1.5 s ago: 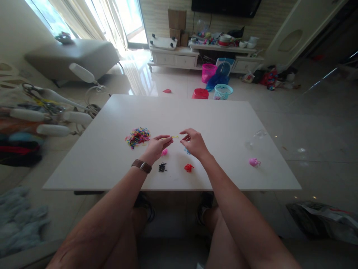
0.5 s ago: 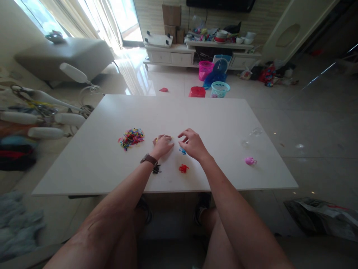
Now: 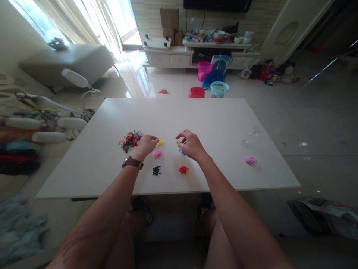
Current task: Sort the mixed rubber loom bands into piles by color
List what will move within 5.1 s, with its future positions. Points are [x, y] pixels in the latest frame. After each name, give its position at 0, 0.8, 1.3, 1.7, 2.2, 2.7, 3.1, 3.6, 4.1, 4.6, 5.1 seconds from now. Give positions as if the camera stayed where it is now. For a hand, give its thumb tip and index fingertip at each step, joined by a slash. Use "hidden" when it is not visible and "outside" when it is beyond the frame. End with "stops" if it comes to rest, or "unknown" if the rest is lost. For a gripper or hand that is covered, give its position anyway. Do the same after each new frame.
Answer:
left hand: [158, 140]/[159, 141] [127, 145]/[126, 142] [130, 149]/[126, 151] [125, 149]/[126, 149] [129, 149]/[129, 148] [126, 147]/[128, 146] [126, 147]/[128, 145] [126, 147]/[126, 143] [127, 147]/[129, 145] [147, 149]/[151, 153] [152, 153]/[155, 157]
right hand: [178, 142]/[176, 141] [171, 144]/[168, 144] [173, 148]/[170, 146] [166, 147]/[162, 145] [161, 155]/[156, 152] [157, 164]/[148, 153] [154, 170]/[142, 155] [151, 178]/[139, 159] [140, 177]/[131, 157] [152, 153]/[152, 150] [151, 153]/[151, 153]

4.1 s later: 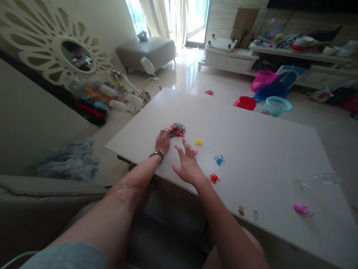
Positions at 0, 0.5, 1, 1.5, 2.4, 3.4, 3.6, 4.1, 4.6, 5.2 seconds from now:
black loom band: hidden [190, 145] [192, 149] [195, 157] hidden hidden hidden hidden hidden hidden
blue loom band: hidden hidden [193, 150] [201, 150] [223, 157] hidden hidden hidden hidden hidden
blue loom band: hidden hidden hidden hidden hidden hidden hidden hidden [186, 138] [197, 147]
left hand: [169, 135]/[170, 133] [190, 145]/[190, 150] [192, 150]/[192, 155] [192, 158]/[193, 162] [182, 153]/[182, 152] [176, 149]/[173, 140] [177, 149]/[173, 139] [178, 144]/[176, 139] [187, 140]/[185, 140] [196, 149]/[198, 149]
right hand: [176, 166]/[174, 146] [194, 150]/[193, 147] [193, 150]/[192, 150] [201, 148]/[201, 151] [224, 158]/[225, 159] [220, 154]/[221, 155] [220, 154]/[221, 155] [218, 153]/[219, 154] [211, 151]/[210, 152] [199, 154]/[196, 146]

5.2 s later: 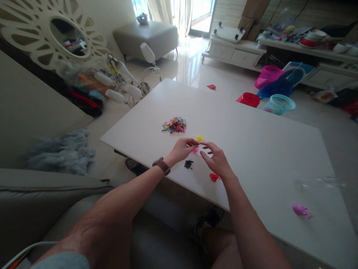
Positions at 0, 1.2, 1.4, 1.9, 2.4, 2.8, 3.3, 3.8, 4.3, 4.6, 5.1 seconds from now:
blue loom band: [199, 144] [218, 155] hidden hidden hidden hidden hidden hidden hidden hidden hidden
black loom band: hidden hidden hidden hidden hidden hidden hidden hidden hidden [178, 132] [195, 139]
left hand: [198, 146]/[200, 146] [191, 147]/[193, 145] [188, 146]/[186, 141] [182, 143]/[176, 137] stops
right hand: [201, 151]/[198, 143] [222, 154]/[219, 155] [220, 155]/[218, 157] [219, 155]/[218, 156] [217, 153]/[216, 155] [215, 154]/[214, 156] [215, 154]/[214, 156] [214, 154]/[213, 156] [213, 155]/[212, 156] [213, 154]/[212, 156] [209, 149]/[207, 149]

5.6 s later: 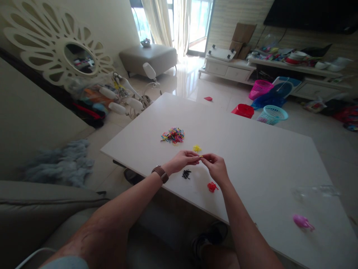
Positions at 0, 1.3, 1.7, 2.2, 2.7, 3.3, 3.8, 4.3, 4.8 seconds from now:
black loom band: [201, 158] [200, 161] [201, 161] [200, 161] [201, 158] [200, 160] [200, 159] [189, 168] hidden
left hand: [200, 158]/[199, 158] [201, 166]/[199, 162] [201, 166]/[199, 161] [201, 163]/[200, 159] [201, 160]/[200, 159] [197, 161]/[200, 161] [196, 160]/[198, 161] [186, 166]/[188, 169] [195, 161]/[196, 159]
right hand: [200, 158]/[200, 158] [198, 160]/[202, 163] [199, 159]/[202, 160] [199, 158]/[202, 160] [200, 157]/[203, 159] [199, 158]/[202, 159] [201, 158]/[204, 159] [205, 156]/[207, 158] [200, 159]/[202, 160]

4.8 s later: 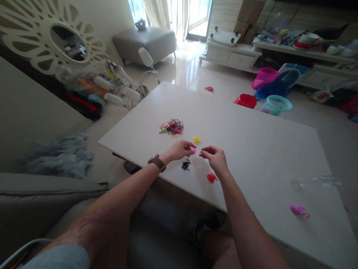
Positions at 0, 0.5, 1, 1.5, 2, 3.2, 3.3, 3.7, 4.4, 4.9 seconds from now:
yellow loom band: [200, 154] [202, 154] [202, 155] [201, 156] [201, 155] [195, 141] [195, 141] [195, 139] hidden hidden
blue loom band: hidden hidden hidden hidden [201, 156] [203, 152] [204, 152] [208, 153] [204, 148] [222, 154]
left hand: [195, 153]/[196, 151] [190, 149]/[192, 151] [186, 152]/[189, 151] [185, 158]/[189, 159] [183, 158]/[188, 159] [197, 144]/[196, 145] [196, 141]/[195, 142] [198, 139]/[194, 139] [208, 147]/[204, 146] [186, 134]/[186, 137]
right hand: [200, 150]/[202, 151] [202, 151]/[203, 150] [203, 151]/[203, 151] [202, 152]/[202, 152] [201, 153]/[201, 153] [204, 150]/[206, 149] [204, 150]/[206, 149] [208, 151]/[208, 151] [203, 148]/[203, 148] [222, 155]/[222, 153]

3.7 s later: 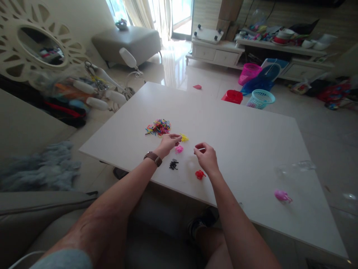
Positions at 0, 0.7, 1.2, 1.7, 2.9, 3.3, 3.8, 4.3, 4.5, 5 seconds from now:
blue loom band: [195, 151] [190, 146] [210, 150] hidden hidden hidden hidden hidden hidden hidden
red loom band: hidden hidden hidden hidden hidden [156, 130] [168, 133] [189, 148] stops
left hand: [185, 137]/[182, 138] [193, 145]/[190, 144] [172, 134]/[172, 136] unknown
right hand: [195, 149]/[195, 149] [189, 146]/[189, 146] [210, 151]/[210, 149] [208, 152]/[206, 150] [199, 151]/[198, 153] [198, 152]/[197, 154] [196, 151]/[195, 154] [190, 146]/[189, 146] [190, 146]/[190, 147] [186, 148]/[189, 148]

